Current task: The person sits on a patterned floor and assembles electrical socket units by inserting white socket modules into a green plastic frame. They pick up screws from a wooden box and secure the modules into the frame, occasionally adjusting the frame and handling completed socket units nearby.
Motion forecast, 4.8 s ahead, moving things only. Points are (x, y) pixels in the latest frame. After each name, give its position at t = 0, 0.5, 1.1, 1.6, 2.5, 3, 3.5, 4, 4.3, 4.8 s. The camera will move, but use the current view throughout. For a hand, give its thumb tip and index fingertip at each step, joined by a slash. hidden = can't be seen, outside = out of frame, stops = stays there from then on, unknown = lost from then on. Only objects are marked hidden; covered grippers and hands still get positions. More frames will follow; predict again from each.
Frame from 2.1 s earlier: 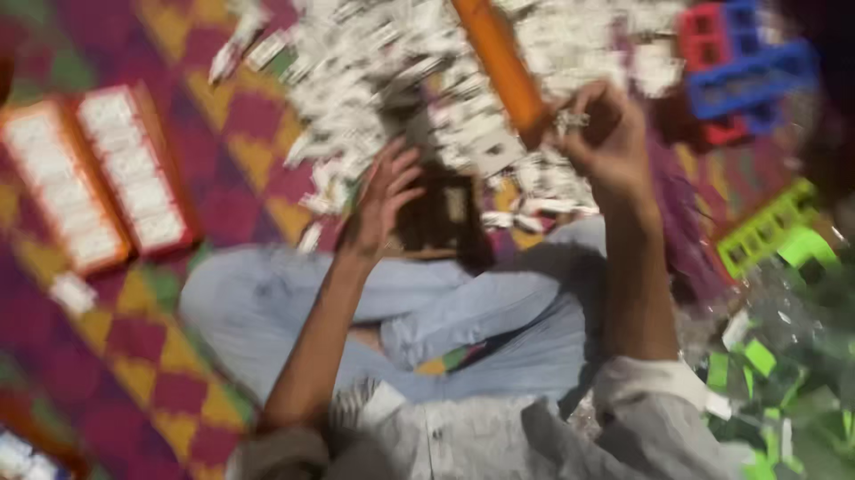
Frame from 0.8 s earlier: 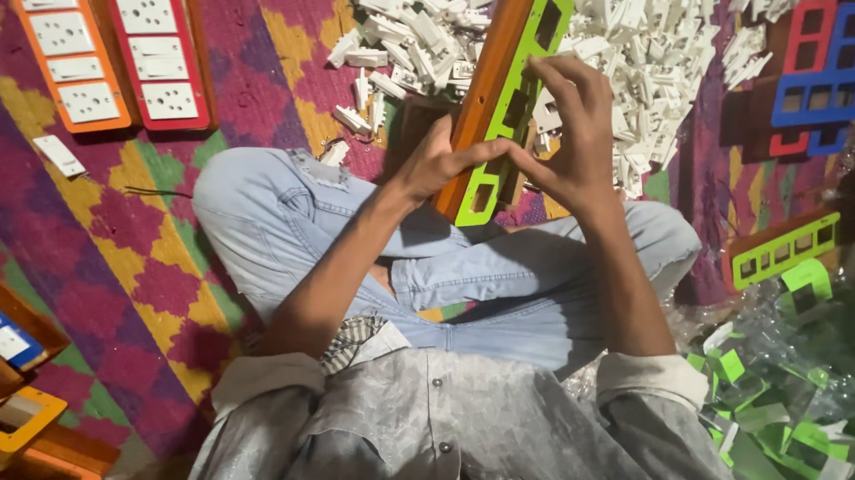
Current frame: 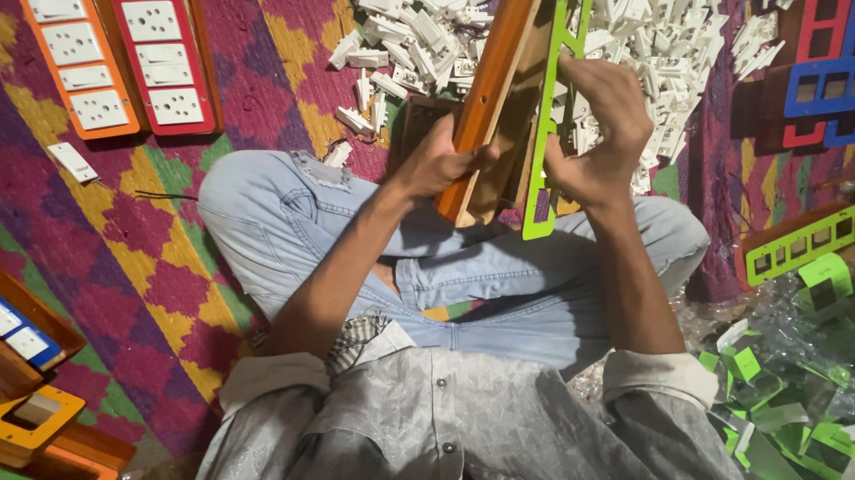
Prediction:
lime green plastic socket frame: (556, 107) (592, 90) (574, 90) (583, 129) (582, 132) (583, 134) (578, 139) (570, 140) (557, 152) (520, 137)
orange-brown wooden socket box base: (500, 104) (522, 91) (522, 90) (549, 123) (553, 126) (553, 129) (552, 133) (545, 135) (533, 147) (491, 134)
left hand: (487, 158)/(492, 133) (481, 112)/(527, 114) (488, 115)/(539, 128) (532, 162)/(553, 144) (538, 165)/(564, 131) (558, 167)/(566, 141) (563, 167)/(567, 154) (554, 157)/(561, 161) (546, 147)/(556, 136) (504, 124)/(531, 123)
right hand: (557, 125)/(565, 63) (585, 116)/(612, 47) (563, 120)/(592, 58) (568, 155)/(597, 102) (567, 162)/(598, 108) (568, 162)/(599, 109) (565, 161)/(590, 115) (563, 163)/(583, 116) (539, 197)/(564, 130) (496, 227)/(518, 125)

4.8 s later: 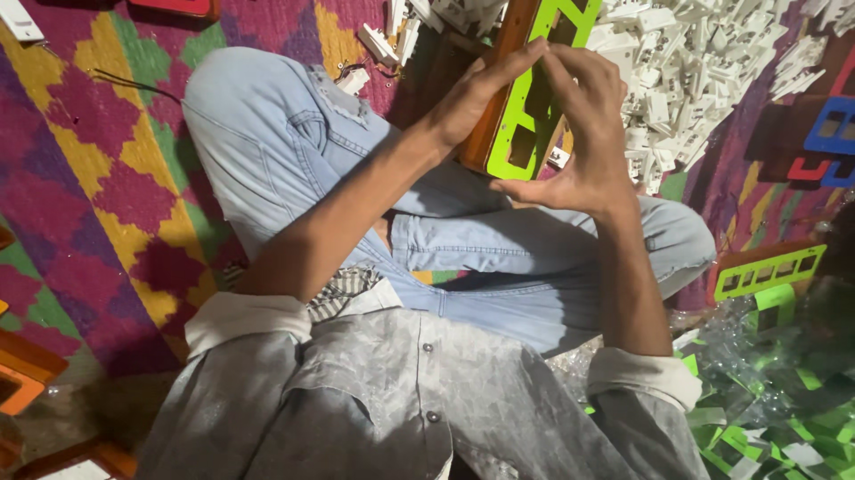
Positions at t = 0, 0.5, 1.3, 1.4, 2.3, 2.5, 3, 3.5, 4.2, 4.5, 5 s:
lime green plastic socket frame: (544, 73) (546, 75) (552, 69) (552, 67) (583, 82) (588, 90) (635, 52) (590, 48) (561, 52) stops
orange-brown wooden socket box base: (509, 64) (511, 63) (518, 57) (519, 55) (574, 90) (581, 98) (586, 69) (592, 41) (563, 55) stops
left hand: (528, 54)/(557, 60) (531, 61)/(562, 54) (536, 67)/(566, 65) (541, 67)/(569, 59) (537, 73)/(596, 99) (547, 59)/(615, 105) (513, 17)/(534, 5) (494, 6)/outside (482, 7)/outside (474, 8)/outside (476, 10)/outside
right hand: (495, 181)/(545, 56) (495, 183)/(544, 54) (501, 184)/(548, 56) (498, 185)/(547, 56) (660, 58)/(602, 48) (664, 56)/(617, 46) (709, 64)/(686, 76) (689, 62)/(697, 44) (629, 80)/(638, 71) (632, 80)/(636, 69) (620, 76)/(637, 73)

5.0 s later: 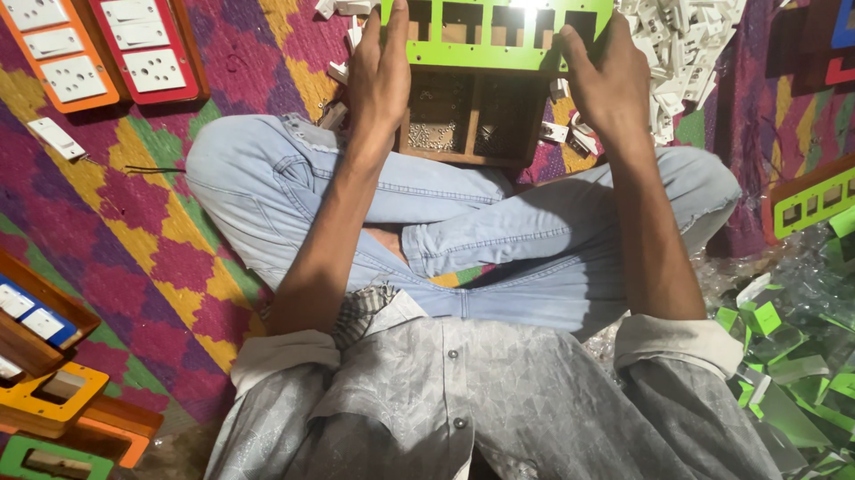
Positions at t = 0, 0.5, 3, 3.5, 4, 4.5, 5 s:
lime green plastic socket frame: (497, 29) (489, 43) (457, 128) (457, 130) (456, 133) (462, 130) (482, 112)
orange-brown wooden socket box base: (500, 32) (492, 47) (452, 141) (453, 142) (452, 145) (458, 143) (476, 126)
right hand: (566, 32)/(589, 24) (557, 43)/(597, 55) (462, 88)/(481, 79) (462, 91)/(481, 81) (461, 95)/(476, 82) (470, 94)/(485, 81) (486, 77)/(489, 61)

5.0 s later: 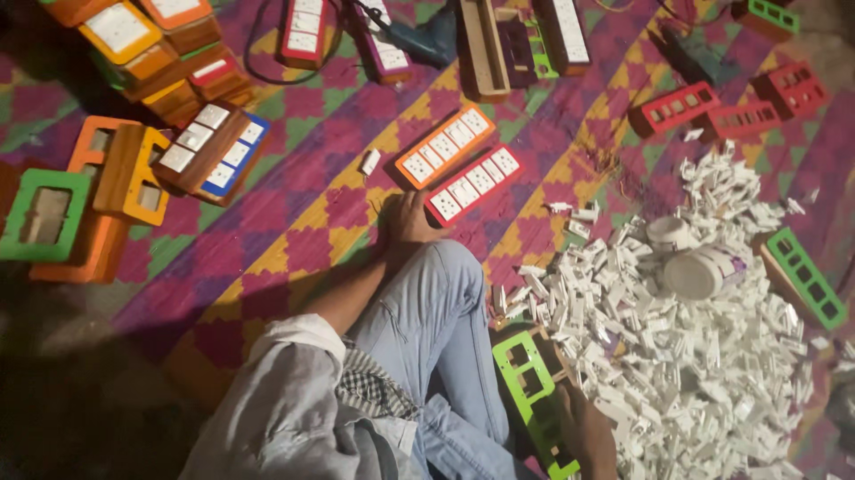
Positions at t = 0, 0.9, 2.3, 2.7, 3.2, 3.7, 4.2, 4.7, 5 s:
long red socket unit with white modules: (473, 184) (473, 184) (557, 157) (557, 154) (564, 154) stops
left hand: (456, 224)/(430, 185) (435, 250)/(408, 217) (550, 203)/(511, 175) (544, 207)/(519, 172) (542, 193)/(538, 160) (537, 196)/(558, 162) (549, 216)/(564, 173) (545, 218)/(562, 177) (545, 214)/(564, 167)

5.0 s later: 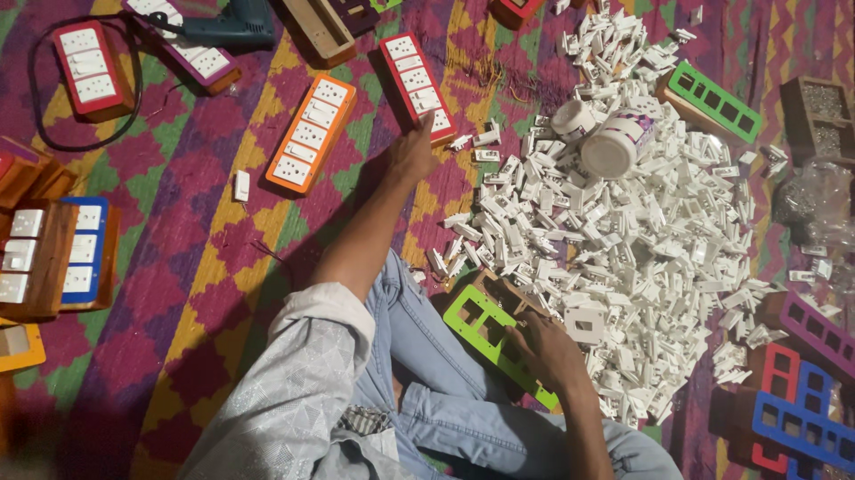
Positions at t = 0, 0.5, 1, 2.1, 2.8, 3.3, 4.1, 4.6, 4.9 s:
left hand: (433, 159)/(429, 100) (437, 158)/(427, 99) (443, 162)/(431, 101) (441, 164)/(450, 110) (443, 148)/(426, 77) (448, 163)/(436, 101) (449, 163)/(431, 96) stops
right hand: (510, 330)/(522, 322) (512, 333)/(522, 324) (511, 333)/(523, 326) (472, 340)/(493, 328) (497, 333)/(514, 316) (499, 332)/(514, 314) (502, 332)/(515, 316) (529, 322)/(545, 304) (768, 411)/(761, 354)

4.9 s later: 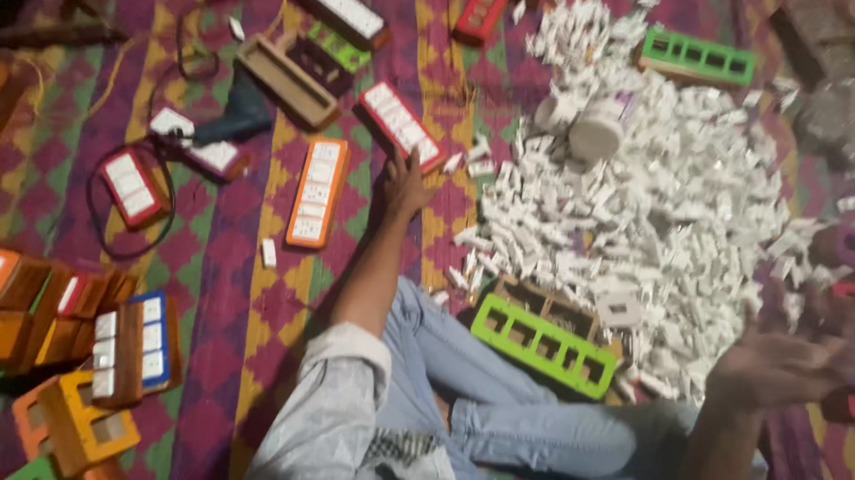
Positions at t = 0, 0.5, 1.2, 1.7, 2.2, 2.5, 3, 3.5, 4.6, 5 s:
left hand: (445, 188)/(416, 132) (448, 193)/(412, 145) (440, 197)/(416, 143) (453, 190)/(428, 142) (446, 177)/(400, 129) (441, 178)/(399, 129) (446, 181)/(413, 128) (452, 196)/(448, 138) (439, 165)/(445, 137) (435, 169)/(447, 135)
right hand: (824, 357)/(804, 299) (850, 407)/(834, 365) (711, 308)/(674, 285) (552, 331)/(564, 309) (550, 331)/(557, 313) (541, 330)/(546, 308) stops

